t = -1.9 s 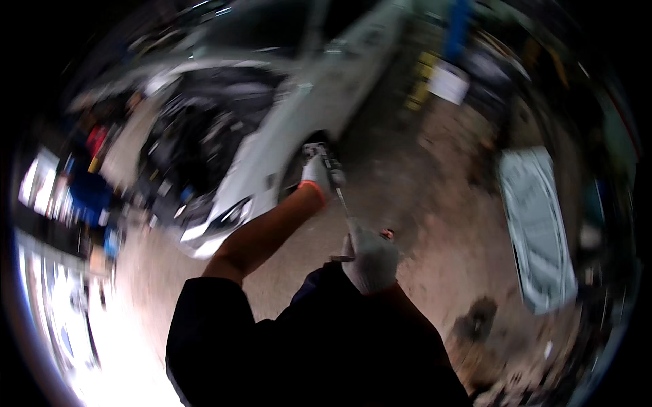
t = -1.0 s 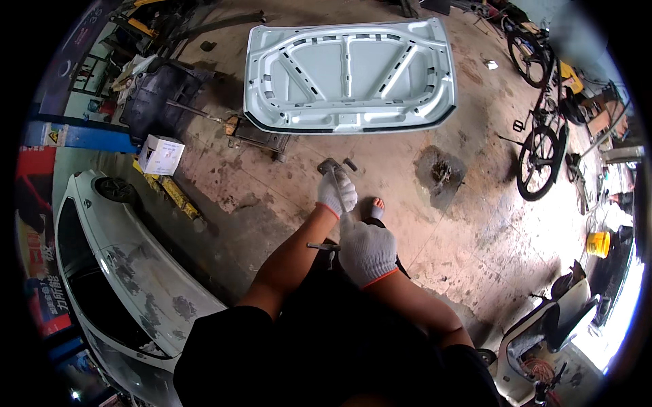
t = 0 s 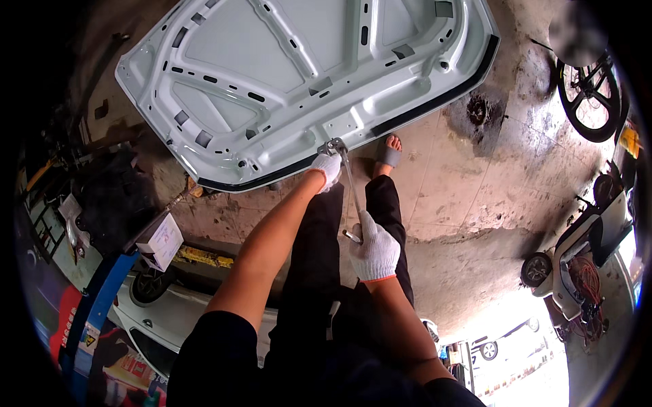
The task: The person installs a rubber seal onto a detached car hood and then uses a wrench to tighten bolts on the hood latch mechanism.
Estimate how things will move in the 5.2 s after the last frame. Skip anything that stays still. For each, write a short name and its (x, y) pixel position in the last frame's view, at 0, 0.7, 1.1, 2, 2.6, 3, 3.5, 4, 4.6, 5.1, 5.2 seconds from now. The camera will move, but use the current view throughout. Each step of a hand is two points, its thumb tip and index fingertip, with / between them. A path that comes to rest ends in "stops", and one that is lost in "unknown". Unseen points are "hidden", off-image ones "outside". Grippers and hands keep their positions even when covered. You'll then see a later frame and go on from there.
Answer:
steel T-handle socket wrench: (356, 197) (358, 187) (360, 172) (364, 172) (363, 176) (348, 170) (329, 168) (304, 201) (280, 228) (314, 212) (316, 211)
metal hood latch striker: (333, 148) (343, 144) (344, 133) (338, 134) (340, 136) (338, 135) (336, 142) (323, 166) (302, 173) (329, 161) (331, 160)
left hand: (339, 155)/(341, 168) (349, 153)/(344, 161) (350, 144)/(347, 154) (343, 143)/(342, 154) (344, 142)/(344, 156) (341, 139)/(343, 149) (332, 146)/(337, 150) (315, 170)/(319, 177) (300, 196)/(305, 208) (315, 187)/(320, 194) (316, 185)/(320, 192)
right hand: (358, 228)/(363, 213) (362, 220)/(366, 205) (366, 205)/(369, 191) (374, 209)/(370, 192) (367, 210)/(367, 195) (349, 199)/(350, 187) (332, 196)/(335, 187) (310, 225)/(315, 222) (275, 267)/(278, 269) (300, 250)/(303, 251) (302, 249)/(305, 250)

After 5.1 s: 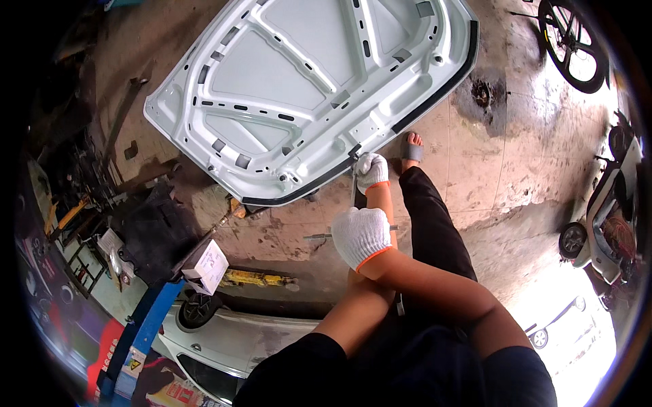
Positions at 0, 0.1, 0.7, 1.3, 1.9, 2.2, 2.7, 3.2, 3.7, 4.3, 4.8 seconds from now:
steel T-handle socket wrench: (354, 196) (355, 195) (358, 167) (356, 159) (382, 154) (384, 157) (379, 152) (377, 139) (385, 137) (385, 75) (319, 124)
metal hood latch striker: (358, 159) (360, 158) (362, 139) (361, 131) (362, 132) (365, 137) (362, 133) stops
left hand: (350, 184)/(355, 189) (350, 182)/(356, 187) (351, 141)/(353, 142) (354, 133)/(362, 138) (369, 134)/(371, 144) (370, 144)/(371, 154) (368, 141)/(368, 149) (364, 133)/(363, 143) (367, 148)/(362, 149) (326, 135)/(330, 131) (298, 112)/(306, 120)
right hand: (346, 230)/(349, 232) (348, 230)/(351, 231) (356, 190)/(355, 185) (363, 176)/(367, 176) (390, 181)/(386, 171) (388, 181)/(387, 175) (381, 179)/(384, 173) (377, 157)/(383, 153) (394, 143)/(400, 138) (408, 102)/(401, 100) (346, 126)/(337, 131)

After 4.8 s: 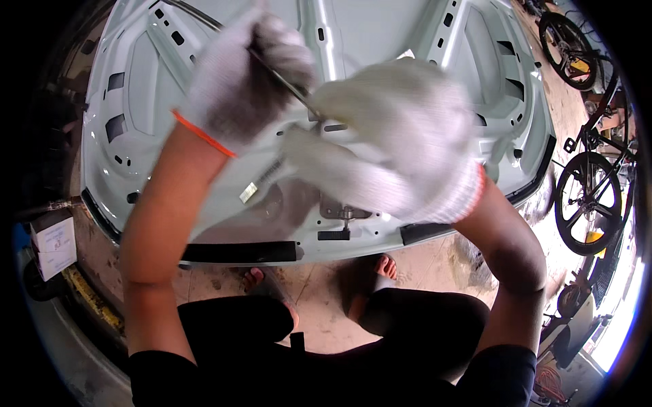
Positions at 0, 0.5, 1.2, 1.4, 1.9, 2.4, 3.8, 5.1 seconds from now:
steel T-handle socket wrench: (280, 76) (187, 124) (247, 103) (254, 106) (267, 102) (286, 99) (292, 159) (299, 185)
metal hood latch striker: (344, 210) (352, 187) (362, 182) (363, 180) (366, 183) (363, 183) (344, 197) (342, 205)
left hand: (260, 6)/(257, 36) (154, 4)/(138, 51) outside/(181, 24) outside/(190, 24) outside/(209, 21) outside/(225, 17) (307, 203)/(316, 169) (311, 228)/(320, 195)
right hand: (346, 150)/(318, 139) (381, 210)/(377, 198) (383, 202)/(384, 198) (391, 204)/(390, 199) (385, 202)/(394, 198) (391, 209)/(388, 200) (369, 138)/(358, 115) (343, 182)/(339, 160)

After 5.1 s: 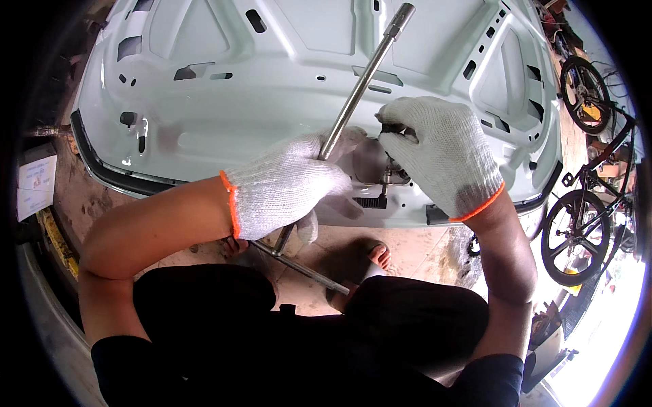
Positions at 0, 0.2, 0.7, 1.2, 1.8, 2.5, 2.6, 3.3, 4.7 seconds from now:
steel T-handle socket wrench: (337, 130) (340, 130) (339, 140) (346, 147) (351, 144) (326, 110) (328, 110) (319, 69) (614, 170)
metal hood latch striker: (377, 165) (375, 165) (365, 170) (372, 170) (373, 173) (363, 170) (362, 169) (352, 166) (352, 166)
left hand: (348, 179)/(352, 151) (356, 177)/(357, 145) (357, 155)/(356, 162) (359, 165)/(359, 155) (362, 180)/(355, 172) (313, 148)/(320, 134) (313, 148)/(319, 133) (329, 91)/(341, 83) (388, 192)/(416, 99)
right hand: (389, 137)/(386, 115) (386, 136)/(388, 121) (380, 152)/(381, 140) (385, 150)/(384, 140) (381, 152)/(383, 141) (334, 141)/(335, 123) (333, 143)/(334, 125) (371, 158)/(370, 128) unknown

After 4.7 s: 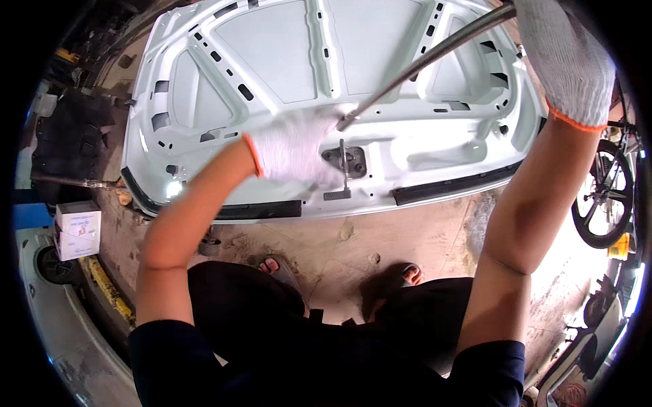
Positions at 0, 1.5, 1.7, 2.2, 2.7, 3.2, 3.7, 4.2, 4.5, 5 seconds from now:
steel T-handle socket wrench: (428, 59) (396, 103) (360, 112) (344, 106) (325, 108) (389, 101) (369, 122) (370, 84) (365, 124) (387, 93)
metal hood latch striker: (347, 163) (346, 164) (344, 164) (341, 164) (338, 165) (342, 163) (345, 163) (344, 163) (329, 179) (344, 161)
left hand: (341, 183)/(350, 114) (345, 186)/(340, 138) (346, 186)/(341, 141) (348, 183)/(341, 140) (342, 185)/(336, 141) (342, 185)/(341, 135) (346, 185)/(342, 142) (345, 185)/(340, 139) (344, 193)/(340, 162) (344, 184)/(340, 139)
right hand: outside (390, 5)/(404, 9) (328, 34)/outside outside/(357, 46) (290, 25)/outside outside/(376, 7) (357, 64)/(377, 40) outside (360, 61)/(368, 49) outside/(353, 17)

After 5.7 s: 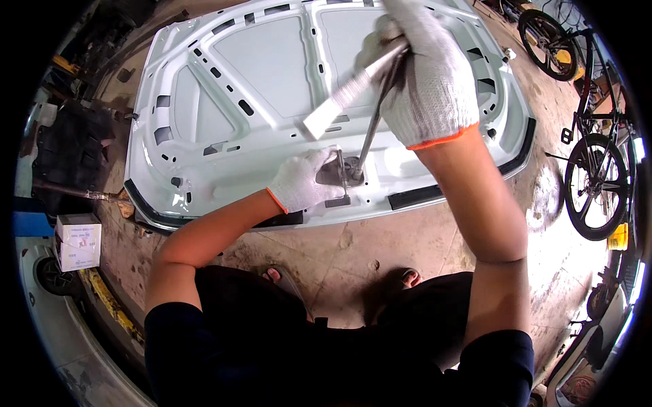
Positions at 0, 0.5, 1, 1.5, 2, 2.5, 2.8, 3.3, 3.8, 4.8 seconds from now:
steel T-handle socket wrench: (379, 107) (380, 113) (352, 103) (398, 107) (369, 110) (386, 107) (393, 129) (395, 118) (400, 139) (382, 109)
metal hood latch striker: (340, 171) (342, 171) (327, 199) stops
left hand: (340, 191)/(335, 147) (344, 192)/(339, 151) (370, 159)/(371, 99) (407, 133)/(401, 146) (385, 132)/(382, 142) (402, 136)/(395, 149) (411, 157)/(396, 169) (412, 153)/(410, 162) (422, 158)/(409, 171) (414, 140)/(398, 158)
right hand: outside/(404, 13) (367, 79)/(367, 61) (358, 58)/(373, 97) (407, 54)/(399, 40) (429, 11)/outside (458, 33)/(360, 8) (452, 43)/(368, 15) (452, 61)/(388, 25) (446, 3)/outside (415, 20)/outside

